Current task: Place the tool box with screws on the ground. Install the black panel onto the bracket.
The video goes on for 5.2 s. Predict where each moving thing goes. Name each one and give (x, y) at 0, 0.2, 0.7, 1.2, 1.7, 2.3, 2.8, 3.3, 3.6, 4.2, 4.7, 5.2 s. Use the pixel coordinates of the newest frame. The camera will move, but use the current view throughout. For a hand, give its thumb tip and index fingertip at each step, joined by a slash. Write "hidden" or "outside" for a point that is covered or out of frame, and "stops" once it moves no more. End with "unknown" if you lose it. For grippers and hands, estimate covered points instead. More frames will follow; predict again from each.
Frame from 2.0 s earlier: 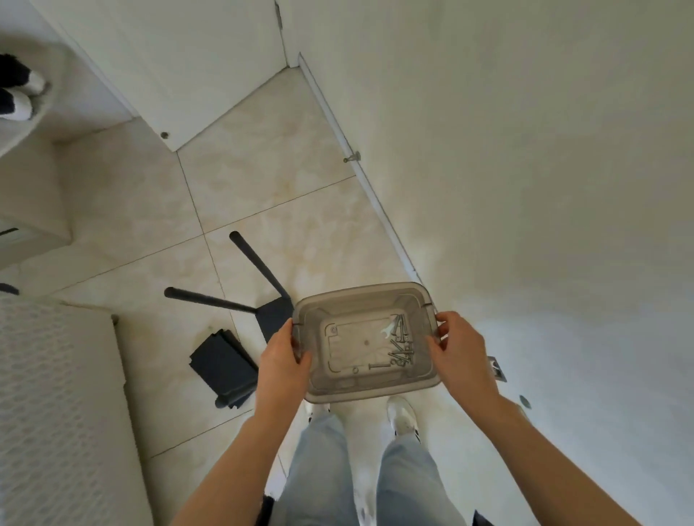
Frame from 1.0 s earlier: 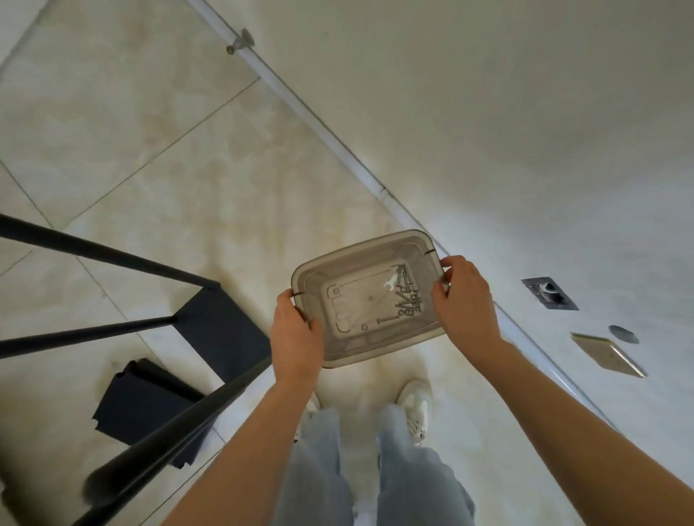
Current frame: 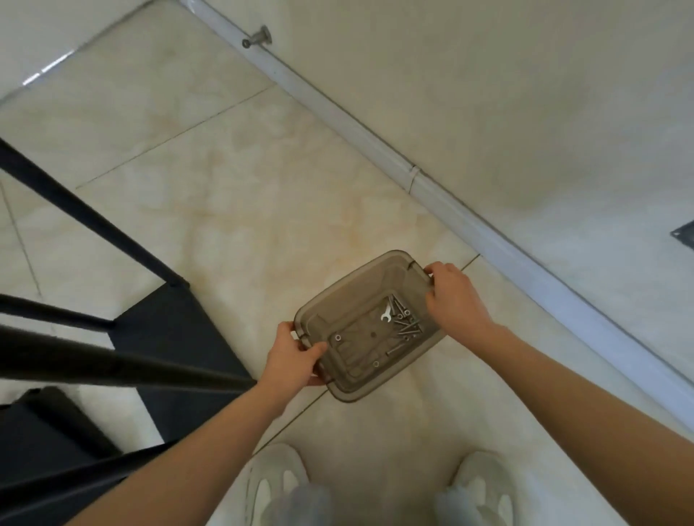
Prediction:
translucent brown tool box: (370, 325) (365, 335) (367, 339) (365, 327) (343, 293) (333, 279) (336, 286) stops
black four-post bracket frame: (173, 352) (173, 352) (173, 352) (173, 352) (173, 352) (173, 352) (173, 352) (173, 352) (187, 354) (175, 358) (190, 356) (196, 344)
left hand: (322, 345)/(308, 330) (314, 356)/(302, 342) (304, 322)/(286, 307) (309, 313)/(313, 306) (301, 320)/(302, 302) (290, 312)/(286, 299) (238, 419)/(232, 388) outside outside outside outside outside
right hand: (434, 289)/(427, 275) (431, 299)/(421, 281) (426, 327)/(455, 317) (395, 327)/(407, 320) (366, 274)/(380, 255) (362, 262)/(375, 235) (289, 274)/(283, 237) (66, 370)/(48, 300) outside outside outside outside

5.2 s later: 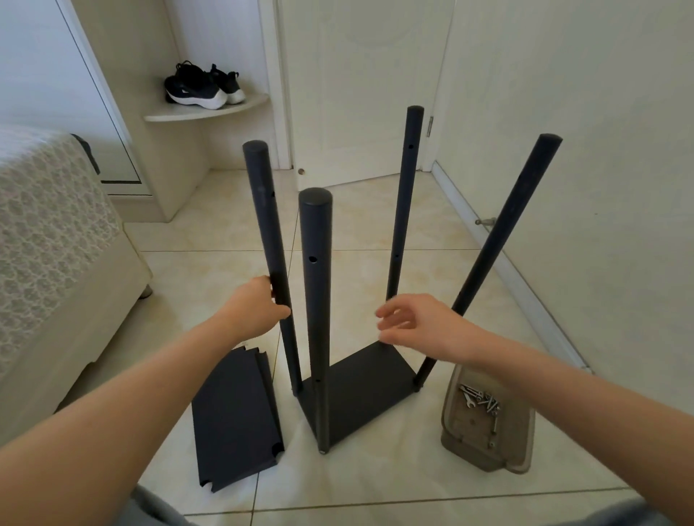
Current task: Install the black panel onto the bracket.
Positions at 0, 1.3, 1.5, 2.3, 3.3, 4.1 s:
black four-post bracket frame: (356, 388) (349, 385) (347, 383) (341, 384) stops
black notched shelf panel: (234, 418) (234, 418) (234, 418) (234, 418) (239, 412) (235, 400)
left hand: (287, 307)/(278, 287) (289, 309)/(293, 290) (279, 305)/(282, 287) (271, 323)/(271, 302) (204, 470)/(192, 462) (197, 426)/(201, 431)
right hand: (375, 332)/(372, 312) (455, 289)/(465, 260) (449, 292)/(456, 265) (411, 359)/(422, 362) (270, 444)/(281, 432) (254, 419)/(264, 416)

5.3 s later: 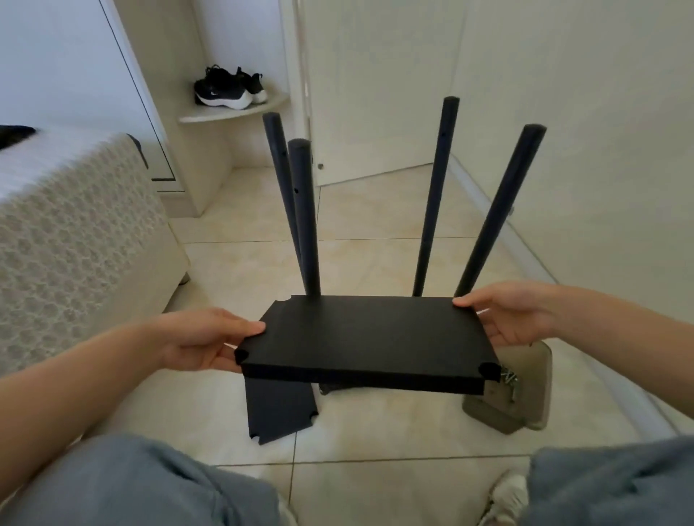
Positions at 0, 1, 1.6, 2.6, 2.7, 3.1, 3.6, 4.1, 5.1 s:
black notched shelf panel: (367, 339) (455, 241) (451, 59) (418, 111) (420, 117) (409, 125) (403, 142) (399, 163) (394, 195)
left hand: (261, 330)/(268, 345) (321, 261)/(319, 238) (300, 73)/(307, 59) (318, 132)/(322, 114) (314, 135)/(317, 115) (300, 138)/(310, 124) (291, 163)/(298, 149) (285, 181)/(300, 175) (285, 212)/(298, 208)
right hand: (452, 308)/(448, 316) (561, 242)/(554, 241) (556, 50)/(558, 62) (500, 100)/(493, 114) (501, 109)/(491, 120) (498, 120)/(490, 126) (500, 128)/(487, 138) (493, 161)/(485, 163) (493, 190)/(481, 193)

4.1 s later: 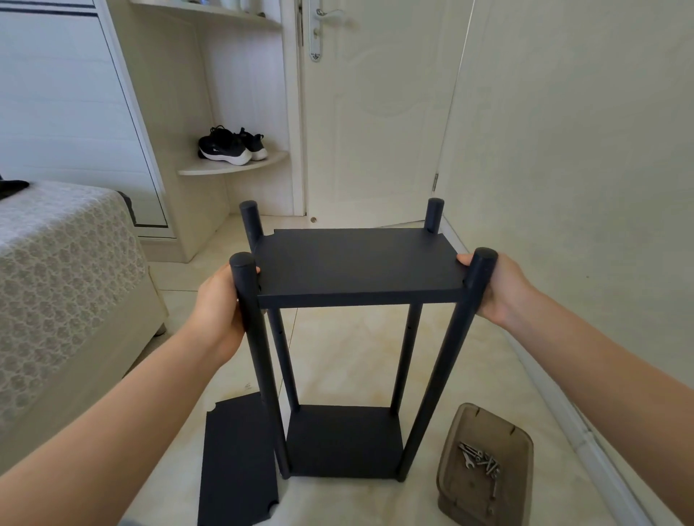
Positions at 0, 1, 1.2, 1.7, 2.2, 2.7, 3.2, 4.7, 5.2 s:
black notched shelf panel: (360, 265) (357, 290) (356, 298) (355, 309) (355, 323) (354, 336) (353, 349) (342, 371) (339, 366)
left hand: (248, 271)/(264, 266) (248, 298)/(264, 292) (247, 307)/(263, 298) (254, 312)/(266, 309) (258, 328)/(271, 322) (260, 339)/(273, 331) (267, 359)/(274, 357) (278, 375)/(281, 375) (276, 373)/(279, 376)
right hand: (457, 261)/(450, 260) (460, 286)/(449, 288) (465, 290)/(445, 297) (459, 305)/(447, 307) (455, 320)/(444, 323) (445, 345)/(436, 342) (445, 359)/(434, 355) (460, 434)/(453, 420) (405, 403)/(406, 402)

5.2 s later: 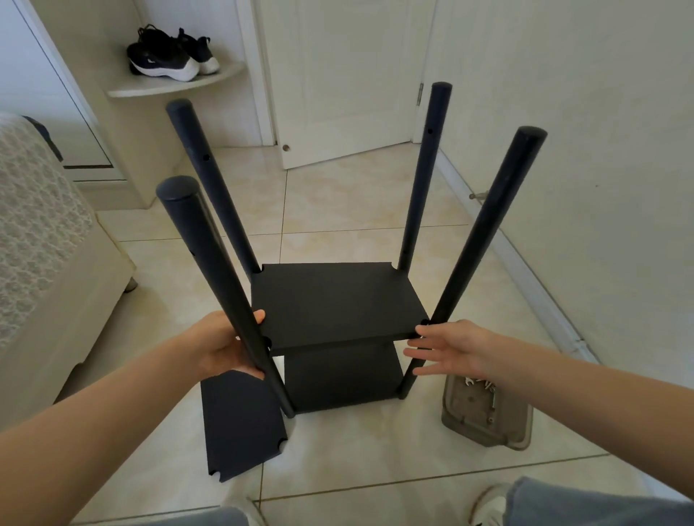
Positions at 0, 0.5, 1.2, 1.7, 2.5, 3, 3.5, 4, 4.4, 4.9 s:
black four-post bracket frame: (343, 374) (349, 356) (356, 355) (344, 365) (342, 366) (344, 364) stops
black notched shelf panel: (338, 306) (337, 284) (335, 291) (338, 293) (339, 290) (339, 290) (342, 289) (337, 283) stops
left hand: (267, 322)/(271, 324) (293, 331)/(298, 321) (319, 340)/(324, 333) (291, 310)/(294, 317) (294, 308)/(271, 298) (291, 313)/(285, 304) (313, 325)/(289, 297) (318, 327)/(292, 315) (321, 319)/(313, 306) (320, 320)/(311, 304)
right hand: (414, 337)/(413, 336) (409, 280)/(415, 280) (392, 277)/(405, 265) (393, 276)/(403, 257) (391, 274)/(399, 258) (392, 272)/(397, 259) (395, 265)/(396, 259) (389, 260)/(395, 250) (388, 260)/(394, 250) (395, 306)/(389, 284)

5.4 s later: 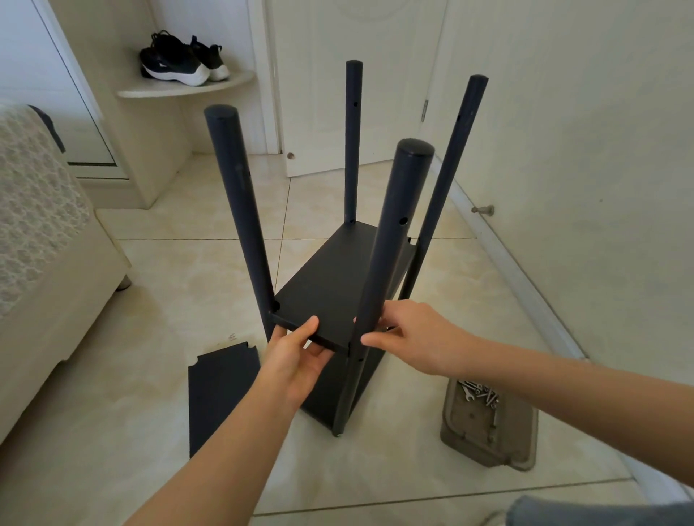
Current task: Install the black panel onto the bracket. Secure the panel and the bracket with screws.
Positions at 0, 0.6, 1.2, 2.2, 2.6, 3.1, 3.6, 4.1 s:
black four-post bracket frame: (345, 380) (371, 370) (381, 374) (391, 358) (391, 358) (371, 378) stops
black notched shelf panel: (339, 285) (360, 270) (369, 280) (375, 284) (372, 282) (364, 277) stops
long silver screw: hidden hidden hidden (467, 385) (465, 380) (444, 359) (415, 357) (415, 353)
left hand: (319, 321)/(310, 305) (360, 313)/(349, 297) (366, 318)/(355, 303) (362, 320)/(372, 311) (363, 321)/(369, 307) (365, 319)/(355, 303) (356, 315)/(347, 296) (357, 314)/(347, 297)
right hand: (358, 333)/(351, 316) (403, 310)/(397, 286) (466, 354)/(459, 343) (474, 394)/(474, 396) (473, 387)/(472, 392) (454, 365)/(453, 361) (423, 370)/(424, 364) (424, 366)/(423, 359)

